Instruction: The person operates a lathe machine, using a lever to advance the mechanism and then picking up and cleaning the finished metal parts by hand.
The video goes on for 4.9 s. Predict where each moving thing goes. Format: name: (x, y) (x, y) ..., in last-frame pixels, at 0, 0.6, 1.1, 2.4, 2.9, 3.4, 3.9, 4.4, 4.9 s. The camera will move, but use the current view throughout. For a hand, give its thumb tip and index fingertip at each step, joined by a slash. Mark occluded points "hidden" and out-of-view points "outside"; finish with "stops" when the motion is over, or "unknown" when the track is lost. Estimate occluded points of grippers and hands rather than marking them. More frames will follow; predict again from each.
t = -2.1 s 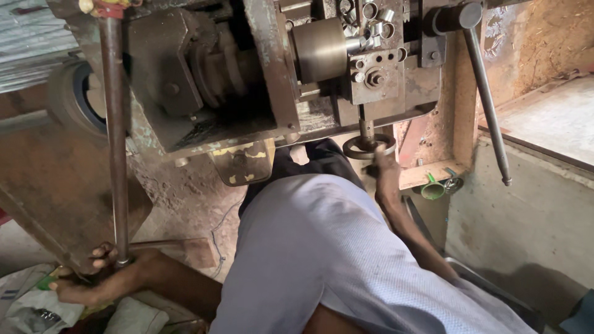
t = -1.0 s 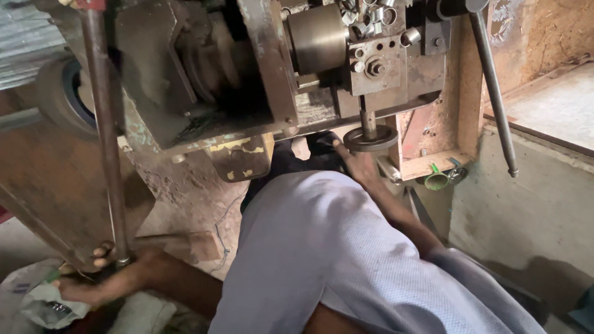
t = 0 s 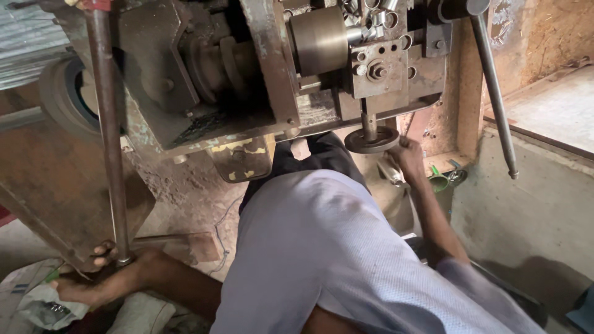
left hand: (61, 291)/(63, 274) (96, 259)/(64, 271) (89, 269)/(59, 280) (74, 279)/(67, 268) (67, 284)/(69, 265) (91, 262)/(61, 277) (90, 271)/(68, 266) (106, 261)/(74, 286) (93, 252)/(59, 273)
right hand: (379, 147)/(375, 144) (411, 133)/(384, 139) (416, 131)/(396, 157) (373, 150)/(366, 156) (393, 137)/(375, 143) (415, 132)/(394, 155) (348, 143)/(347, 143) (364, 150)/(365, 147) (375, 149)/(370, 152)

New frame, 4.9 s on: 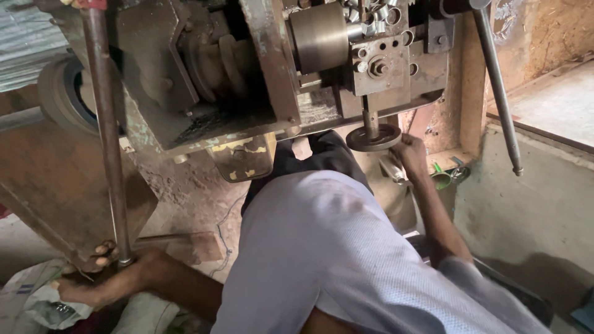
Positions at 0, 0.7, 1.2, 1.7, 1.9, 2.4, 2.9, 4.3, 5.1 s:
left hand: (94, 254)/(61, 275) (98, 260)/(65, 284) (88, 270)/(72, 273) (97, 271)/(57, 283) (122, 255)/(74, 282) (80, 274)/(67, 269) (72, 284)/(69, 269) (106, 261)/(65, 287) (73, 282)/(75, 265)
right hand: (377, 145)/(372, 148) (415, 128)/(386, 140) (413, 128)/(392, 151) (380, 147)/(377, 150) (352, 147)/(357, 149) (380, 149)/(373, 151) (398, 136)/(379, 144) (360, 153)/(352, 150) (355, 153)/(353, 150)

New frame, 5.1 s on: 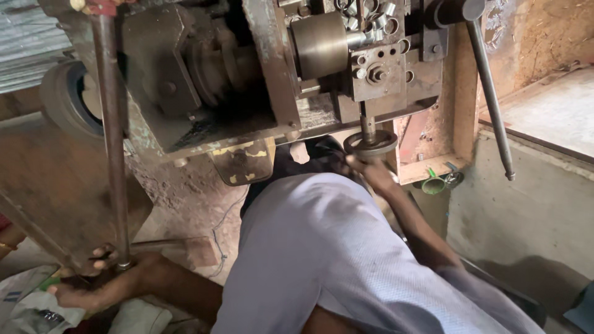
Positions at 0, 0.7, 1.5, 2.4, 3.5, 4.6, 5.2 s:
left hand: (69, 289)/(71, 272) (75, 288)/(67, 274) (91, 272)/(53, 286) (49, 302)/(67, 274) (68, 302)/(70, 277) (72, 285)/(66, 275) (60, 303)/(72, 272)
right hand: (352, 157)/(349, 155) (411, 133)/(386, 151) (379, 153)/(371, 154) (353, 156)/(354, 147) (381, 141)/(371, 153) (367, 155)/(362, 159) (404, 135)/(379, 137)

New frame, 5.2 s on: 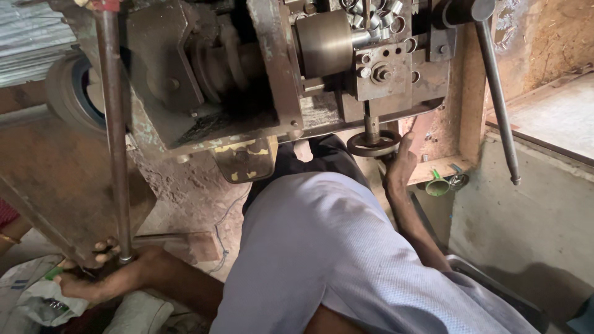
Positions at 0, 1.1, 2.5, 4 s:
left hand: (66, 291)/(78, 261) (97, 274)/(61, 274) (106, 253)/(67, 277) (101, 269)/(78, 272)
right hand: (410, 136)/(385, 137) (384, 149)/(380, 147) (407, 136)/(383, 137) (368, 145)/(368, 134)

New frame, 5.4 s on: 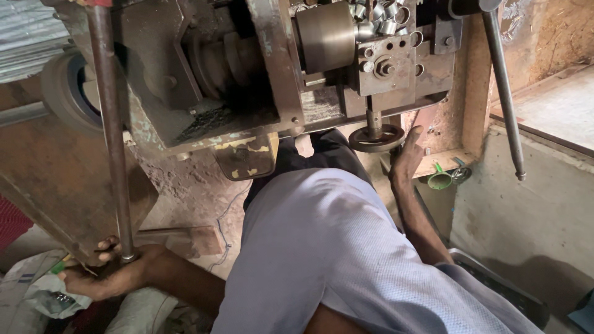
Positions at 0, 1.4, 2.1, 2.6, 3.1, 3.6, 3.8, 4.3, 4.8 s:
left hand: (79, 281)/(64, 273) (61, 284)/(77, 262) (80, 285)/(67, 271) (104, 251)/(73, 279) (79, 283)/(78, 271) (98, 268)/(72, 274) (91, 263)/(75, 261) (65, 292)/(82, 266) (96, 255)/(63, 279)
right hand: (420, 129)/(393, 150) (385, 147)/(379, 143) (418, 128)/(391, 137) (417, 128)/(394, 138) (387, 148)/(379, 141) (357, 144)/(359, 138) (377, 148)/(373, 145) (401, 136)/(381, 135) (418, 132)/(391, 148)

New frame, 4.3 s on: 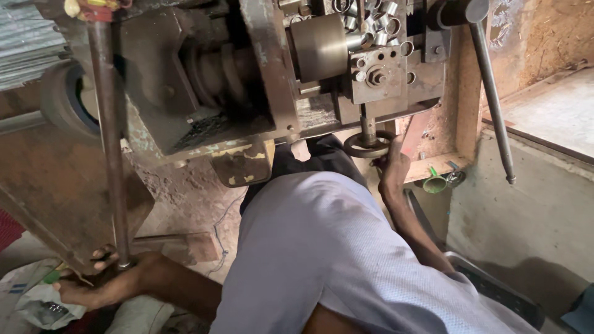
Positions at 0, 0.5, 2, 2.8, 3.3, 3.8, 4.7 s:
left hand: (62, 299)/(79, 272) (94, 261)/(60, 285) (103, 262)/(58, 279) (105, 265)/(61, 286) (102, 257)/(64, 285) (94, 267)/(58, 286) (92, 262)/(56, 286)
right hand: (396, 141)/(376, 141) (413, 138)/(387, 153) (370, 159)/(363, 156) (407, 134)/(381, 137) (400, 136)/(382, 149) (372, 161)/(368, 162) (357, 157)/(351, 154)

